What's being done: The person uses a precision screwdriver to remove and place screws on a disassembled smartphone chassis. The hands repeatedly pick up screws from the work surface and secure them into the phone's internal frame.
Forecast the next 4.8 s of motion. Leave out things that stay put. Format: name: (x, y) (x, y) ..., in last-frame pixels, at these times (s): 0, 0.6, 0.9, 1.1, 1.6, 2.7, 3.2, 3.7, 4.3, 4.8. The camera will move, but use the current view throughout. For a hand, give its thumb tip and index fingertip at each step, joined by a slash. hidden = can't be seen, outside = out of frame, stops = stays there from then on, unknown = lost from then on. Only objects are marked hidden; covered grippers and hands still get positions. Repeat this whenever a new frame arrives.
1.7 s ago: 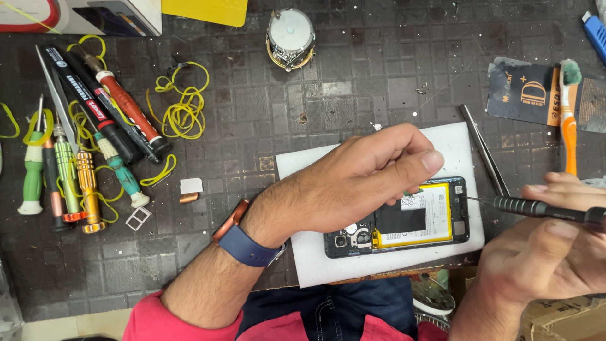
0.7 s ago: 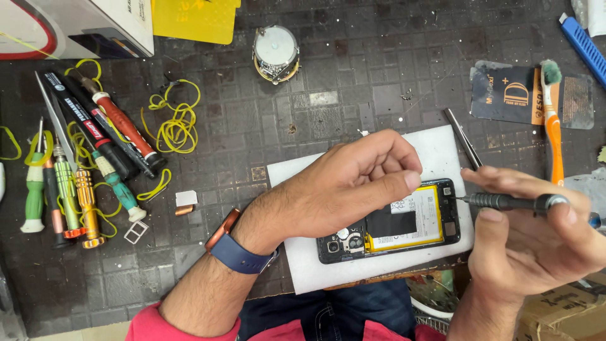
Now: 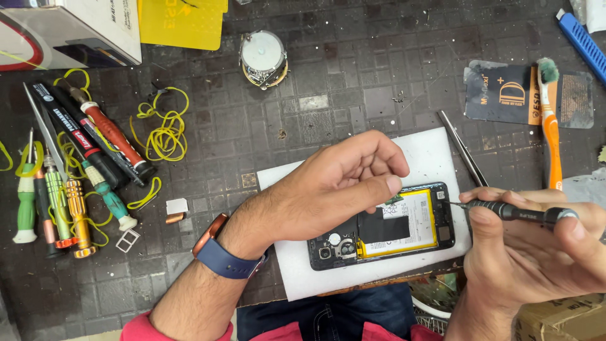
dark grey precision screwdriver: (516, 213) (526, 88) (429, 72) (422, 83) (407, 88) (415, 81) (427, 80) (421, 80) (448, 55) (452, 99)
left hand: (399, 185)/(404, 177) (399, 189)/(405, 183) (396, 192)/(399, 183) (394, 191)/(399, 181) (396, 192)/(400, 181) (396, 192)/(400, 182) (395, 191)/(400, 182) (397, 193)/(401, 182) (395, 192)/(401, 180) (379, 152)/(393, 155)
right hand: (493, 213)/(567, 232) (494, 100)/(502, 81) (401, 87)/(404, 69) (400, 101)/(403, 84) (394, 102)/(401, 87) (399, 98)/(411, 87) (405, 99)/(409, 87) (404, 96)/(427, 92) (434, 67)/(447, 54) (423, 123)/(444, 99)

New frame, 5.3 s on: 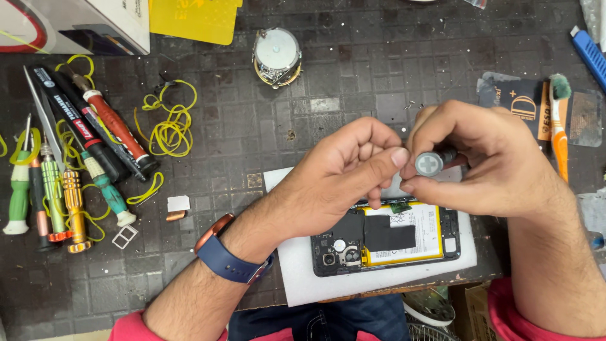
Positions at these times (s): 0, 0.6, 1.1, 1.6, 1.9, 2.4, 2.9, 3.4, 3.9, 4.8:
dark grey precision screwdriver: (438, 159) (442, 153) (438, 159) (503, 108) (519, 146) (507, 138) (500, 137) (500, 137) (498, 140) (518, 113)
tiny screw: hidden hidden hidden hidden hidden (389, 169) (386, 166) (385, 166) (385, 167) (421, 171)
left hand: (395, 155)/(402, 159) (398, 161)/(397, 168) (400, 166)/(395, 177) (388, 153)/(389, 180) (379, 149)/(372, 185) (379, 150)/(376, 188) (380, 150)/(376, 188) (381, 149)/(380, 187) (380, 149)/(384, 187) (373, 129)/(390, 185)
right hand: (410, 186)/(419, 158) (407, 172)/(426, 153) (406, 173)/(429, 151) (491, 136)/(469, 128) (539, 165)/(533, 131) (510, 150)/(520, 115) (497, 151)/(509, 116) (500, 149)/(509, 115) (500, 153)/(508, 117) (551, 106)/(541, 85)

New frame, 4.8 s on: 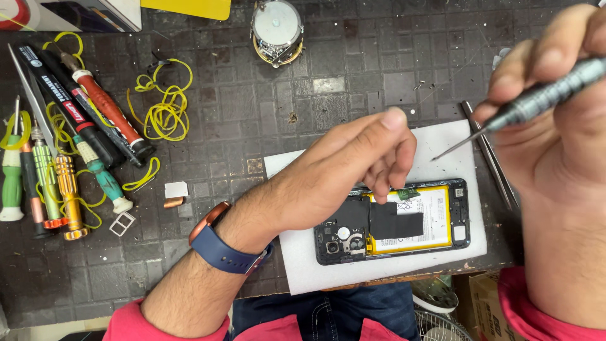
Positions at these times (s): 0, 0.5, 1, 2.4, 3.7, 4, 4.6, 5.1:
dark grey precision screwdriver: (549, 96) (596, 28) (578, 122) (569, 214) (566, 214) (556, 239) (554, 226) (547, 229)
tiny screw: (434, 159) (511, 72) (471, 85) (467, 206) hidden hidden hidden hidden
left hand: (386, 114)/(402, 175) (418, 157)/(416, 168) (420, 288)/(434, 288) (393, 126)/(383, 122) stops
right hand: (590, 88)/(578, 63) outside/(590, 39) (585, 163)/(572, 134) (561, 216)/outside (551, 214)/outside (535, 228)/outside (574, 237)/outside (564, 245)/outside

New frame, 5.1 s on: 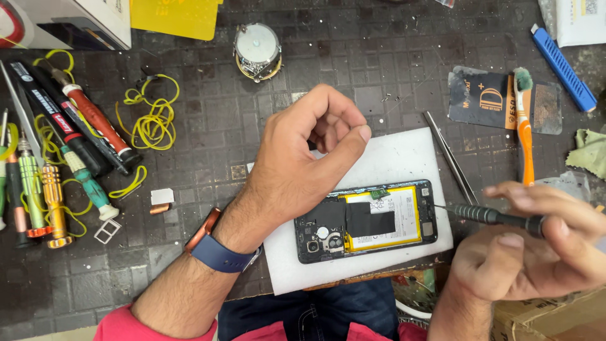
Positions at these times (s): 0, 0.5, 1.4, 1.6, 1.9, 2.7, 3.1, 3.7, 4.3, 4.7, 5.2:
dark grey precision screwdriver: (497, 217) (502, 211) (501, 214) (497, 214) (507, 222) (491, 240) (492, 236) (489, 87) (500, 128) (427, 91) (400, 100)
right hand: (512, 230)/(561, 221) (503, 225)/(558, 212) (494, 215)/(559, 227) (473, 201)/(542, 222) (482, 197)/(547, 221) (465, 227)/(528, 251) (460, 226)/(523, 236) (464, 95)/(515, 82) (504, 105)/(529, 89) (404, 92)/(406, 76) (396, 103)/(403, 86)

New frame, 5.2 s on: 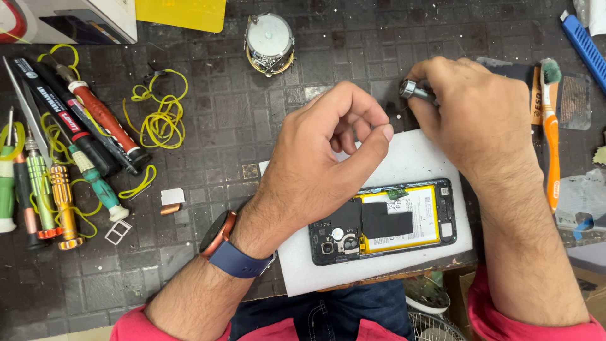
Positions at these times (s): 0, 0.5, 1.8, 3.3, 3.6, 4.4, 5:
dark grey precision screwdriver: (419, 93) (483, 88) (506, 150) (559, 105) (526, 103) (524, 118) (525, 138)
tiny screw: hidden hidden (416, 140) (398, 160) (400, 159) (403, 153) hidden
left hand: (388, 133)/(379, 125) (388, 133)/(379, 125) (409, 155)/(408, 139) (390, 140)/(390, 186) (388, 138)/(401, 177) (389, 139)/(402, 169) (390, 141)/(395, 170)
right hand: (413, 96)/(423, 78) (460, 79)/(463, 85) (426, 135)/(433, 124) outside/(550, 81) (492, 124)/(589, 31) (452, 140)/outside (443, 143)/(603, 91)

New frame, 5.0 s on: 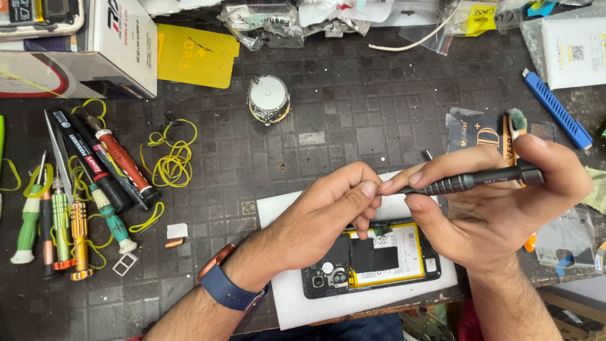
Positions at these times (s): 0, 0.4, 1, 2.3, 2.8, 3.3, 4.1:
dark grey precision screwdriver: (472, 180) (477, 172) (503, 239) (473, 251) (477, 257) (473, 257) (482, 257)
left hand: (370, 182)/(377, 206) (360, 172)/(383, 207) (357, 170)/(378, 207) (357, 166)/(379, 206) stops
right hand: (413, 183)/(515, 146) (424, 183)/(543, 125) (462, 229)/(544, 244) (489, 283)/(527, 252) (459, 258)/(520, 257) (457, 259)/(521, 256) (461, 256)/(522, 247)

